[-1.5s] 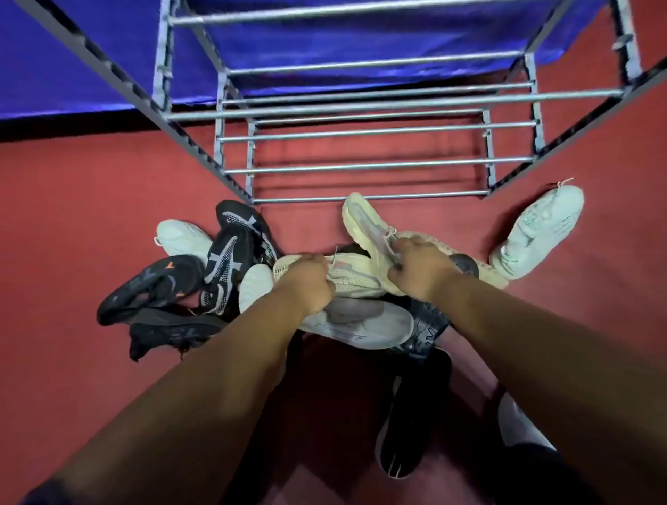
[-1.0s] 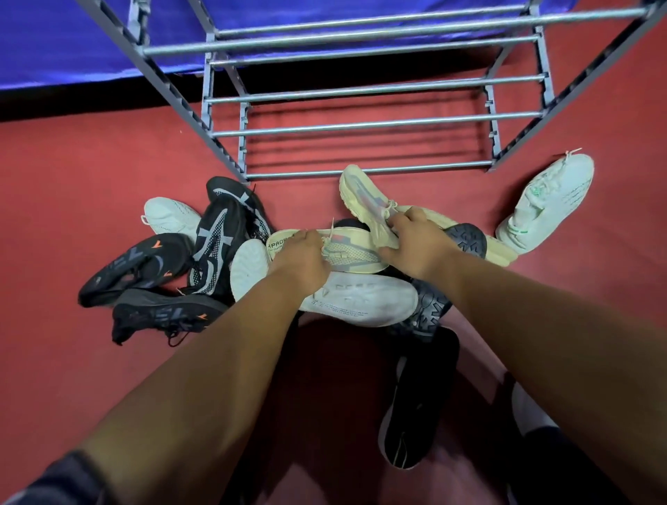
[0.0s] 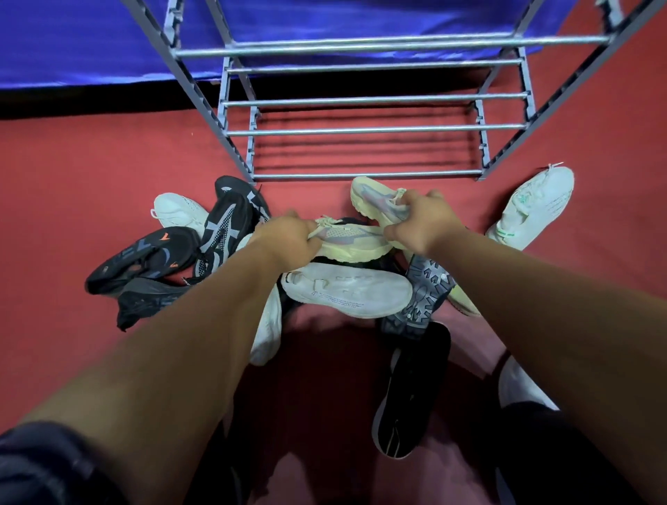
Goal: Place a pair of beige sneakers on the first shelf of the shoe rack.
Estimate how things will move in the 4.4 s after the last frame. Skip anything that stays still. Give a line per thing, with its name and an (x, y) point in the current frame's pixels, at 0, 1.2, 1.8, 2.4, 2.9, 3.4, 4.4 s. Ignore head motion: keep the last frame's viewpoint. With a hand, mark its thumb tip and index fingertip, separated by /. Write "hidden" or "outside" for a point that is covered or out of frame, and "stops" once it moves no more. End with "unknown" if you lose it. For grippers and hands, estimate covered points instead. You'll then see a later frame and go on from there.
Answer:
beige sneaker: (342, 242) (218, 172) (263, 189) (262, 215) (263, 195) (279, 144) (281, 146)
beige sneaker: (381, 206) (387, 134) (323, 182) (328, 205) (329, 194) (325, 142) (316, 130)
left hand: (316, 238)/(311, 245) (176, 110)/(165, 138) (257, 198)/(250, 206) (273, 265)/(243, 239) (280, 234)/(249, 226) (293, 170)/(258, 165) (295, 174)/(263, 173)
right hand: (385, 232)/(400, 206) (387, 194)/(417, 147) (319, 220)/(341, 195) (336, 252)/(350, 232) (340, 242)/(348, 215) (325, 187)/(344, 169) (312, 175)/(328, 153)

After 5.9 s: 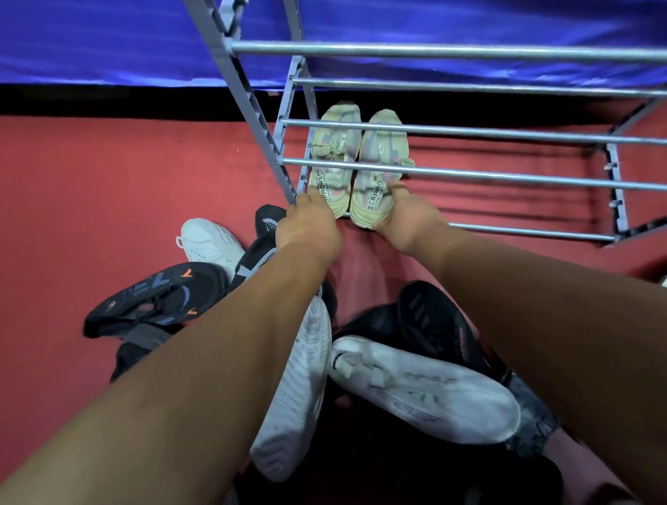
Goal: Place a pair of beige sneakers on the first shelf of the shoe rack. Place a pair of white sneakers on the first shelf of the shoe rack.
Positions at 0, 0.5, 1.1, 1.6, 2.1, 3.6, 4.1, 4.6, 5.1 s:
white sneaker: (298, 387) (298, 387) (298, 387) (296, 347) (302, 333) (320, 313) (345, 290) (358, 304) (367, 278)
white sneaker: (423, 390) (423, 390) (423, 390) (410, 390) (400, 379) (470, 346) (469, 348) (462, 344) (467, 316)
left hand: (321, 228)/(308, 194) (327, 229)/(309, 197) (330, 356)/(333, 327) (319, 474)/(319, 434) (310, 449)/(264, 406) (335, 416)/(276, 369) (366, 379)/(314, 338) (388, 395)/(322, 334) (400, 358)/(350, 329)
right hand: (383, 220)/(395, 177) (382, 225)/(392, 186) (445, 349)/(444, 328) (450, 446)/(464, 384) (400, 432)/(415, 347) (402, 412)/(468, 356) (411, 425)/(449, 362) (414, 394)/(485, 358) (446, 382)/(499, 342)

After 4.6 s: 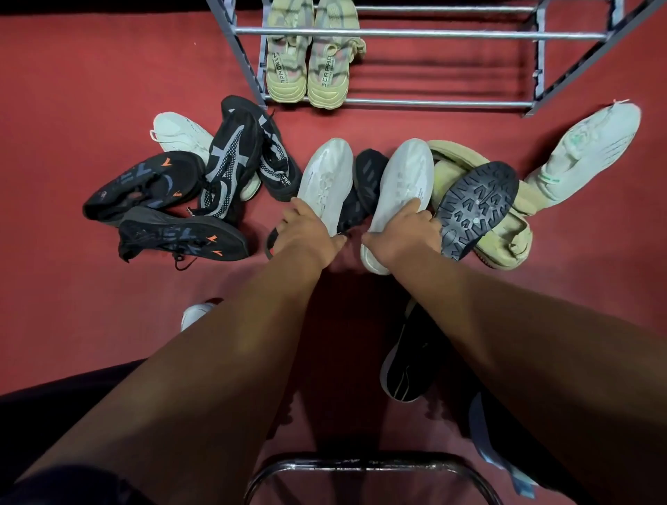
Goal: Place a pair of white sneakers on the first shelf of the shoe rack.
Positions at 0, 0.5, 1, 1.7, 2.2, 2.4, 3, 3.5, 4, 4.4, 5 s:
white sneaker: (324, 191) (329, 157) (365, 135) (395, 47) (386, 31) (386, 31) (396, 31) (402, 29) (399, 28) (402, 29) (401, 56)
white sneaker: (401, 195) (402, 165) (415, 143) (449, 57) (431, 38) (431, 41) (448, 31) (458, 32) (455, 32) (448, 34) (453, 63)
left hand: (345, 238)/(290, 198) (348, 195)/(309, 183) (379, 172)/(340, 159) (404, 92)/(368, 76) (403, 80)/(368, 82) (394, 96)/(367, 82) (411, 85)/(382, 80) (419, 83)/(382, 61) (407, 88)/(373, 59) (413, 93)/(375, 61) (334, 177)/(327, 171)
right hand: (363, 233)/(418, 204) (383, 213)/(426, 184) (399, 194)/(440, 152) (434, 113)/(467, 75) (408, 79)/(440, 75) (412, 95)/(454, 65) (439, 78)/(466, 66) (438, 86)/(471, 73) (431, 87)/(469, 71) (430, 93)/(465, 72) (422, 144)/(445, 129)

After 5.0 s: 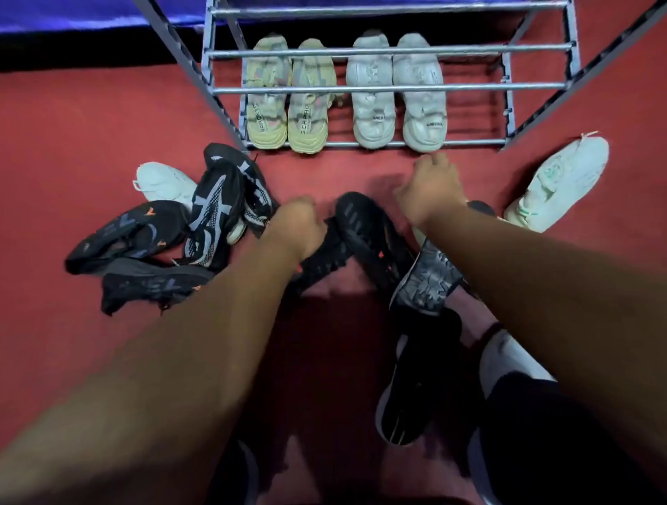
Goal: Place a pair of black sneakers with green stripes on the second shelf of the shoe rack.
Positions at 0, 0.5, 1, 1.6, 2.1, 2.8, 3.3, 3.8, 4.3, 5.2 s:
black sneaker with green stripes: (432, 273) (446, 272) (440, 266) (399, 235) (397, 235) (397, 235) (397, 235) (394, 234) (404, 226) (391, 185)
black sneaker with green stripes: (417, 377) (417, 377) (417, 377) (417, 377) (412, 359) (405, 351) (421, 305) (324, 228) (306, 218) (299, 173)
left hand: (316, 221)/(310, 214) (369, 334)/(362, 318) (406, 328)/(397, 289) (338, 283)/(339, 276) (365, 327)/(357, 331) (395, 375)/(385, 373) (457, 401)/(400, 318) (337, 292)/(293, 259) (313, 271)/(266, 237) (282, 252)/(235, 240)
right hand: (400, 187)/(422, 171) (439, 319)/(456, 305) (438, 276)/(441, 277) (380, 271)/(393, 238) (441, 325)/(443, 309) (461, 340)/(460, 343) (495, 311)/(485, 322) (394, 237)/(401, 236) (344, 247)/(414, 220) (368, 232)/(434, 206)

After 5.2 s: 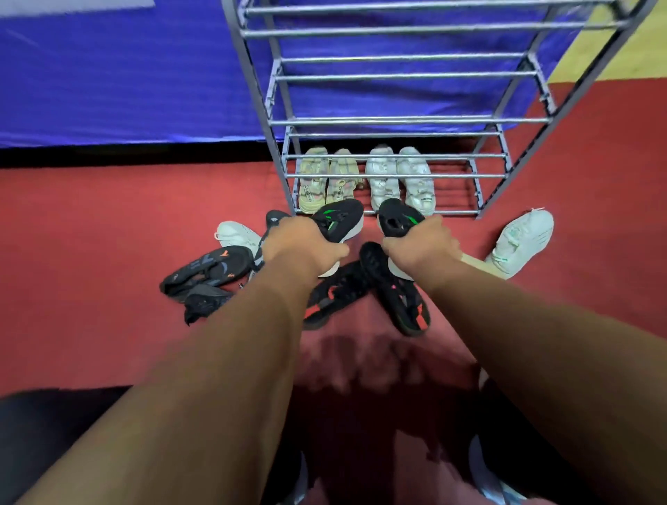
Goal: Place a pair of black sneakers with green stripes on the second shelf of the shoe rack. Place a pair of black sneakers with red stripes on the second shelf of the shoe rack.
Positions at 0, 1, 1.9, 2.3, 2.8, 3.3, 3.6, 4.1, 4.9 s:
black sneaker with green stripes: (399, 226) (357, 142) (352, 140) (348, 141) (342, 143) stops
black sneaker with green stripes: (337, 226) (310, 136) (307, 138) (307, 139) (304, 141) (302, 141) (302, 142) stops
black sneaker with red stripes: (336, 295) (336, 295) (336, 295) (336, 295) (336, 295) (336, 295) (336, 295) (336, 295) (343, 282)
black sneaker with red stripes: (395, 288) (395, 288) (395, 288) (395, 288) (395, 288) (395, 288) (395, 288) (395, 288) (385, 269)
left hand: (340, 251)/(312, 247) (327, 156)/(293, 157) (325, 163)/(290, 162) (320, 171)/(294, 163) (314, 172)/(288, 166) (315, 175)/(288, 170) (309, 186)/(292, 173) (340, 289)/(324, 271) (336, 311)/(318, 284)
right hand: (387, 244)/(424, 233) (347, 166)/(372, 156) (343, 170)/(366, 150) (336, 172)/(358, 149) (332, 178)/(354, 149) (335, 177)/(355, 146) (344, 187)/(355, 157) (380, 252)/(386, 235) (390, 314)/(396, 268)

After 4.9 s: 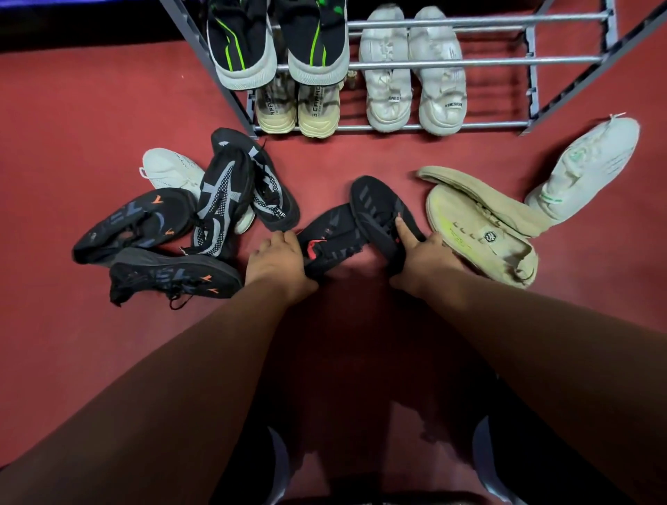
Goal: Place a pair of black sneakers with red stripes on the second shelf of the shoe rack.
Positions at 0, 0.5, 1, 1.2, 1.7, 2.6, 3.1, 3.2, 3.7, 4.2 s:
black sneaker with red stripes: (325, 242) (341, 273) (368, 314) (363, 255) (430, 159) outside outside outside outside outside
black sneaker with red stripes: (385, 219) (403, 239) (433, 232) (451, 170) (494, 117) (524, 1) outside outside outside outside
left hand: (315, 283)/(290, 244) (338, 265)/(299, 252) (359, 249)/(301, 256) (397, 228)/(317, 221) (398, 176)/(349, 184) (425, 44)/(357, 35) (434, 43)/(365, 1) (428, 59)/outside (416, 79)/(388, 10) (430, 28)/outside
right hand: (391, 285)/(400, 218) (400, 252)/(437, 239) (435, 256)/(474, 210) (449, 209)/(492, 180) (484, 170)/(533, 139) (500, 54)/(546, 37) (474, 44)/(518, 33) (474, 57)/(519, 24) (479, 58)/(509, 11) (466, 19)/outside

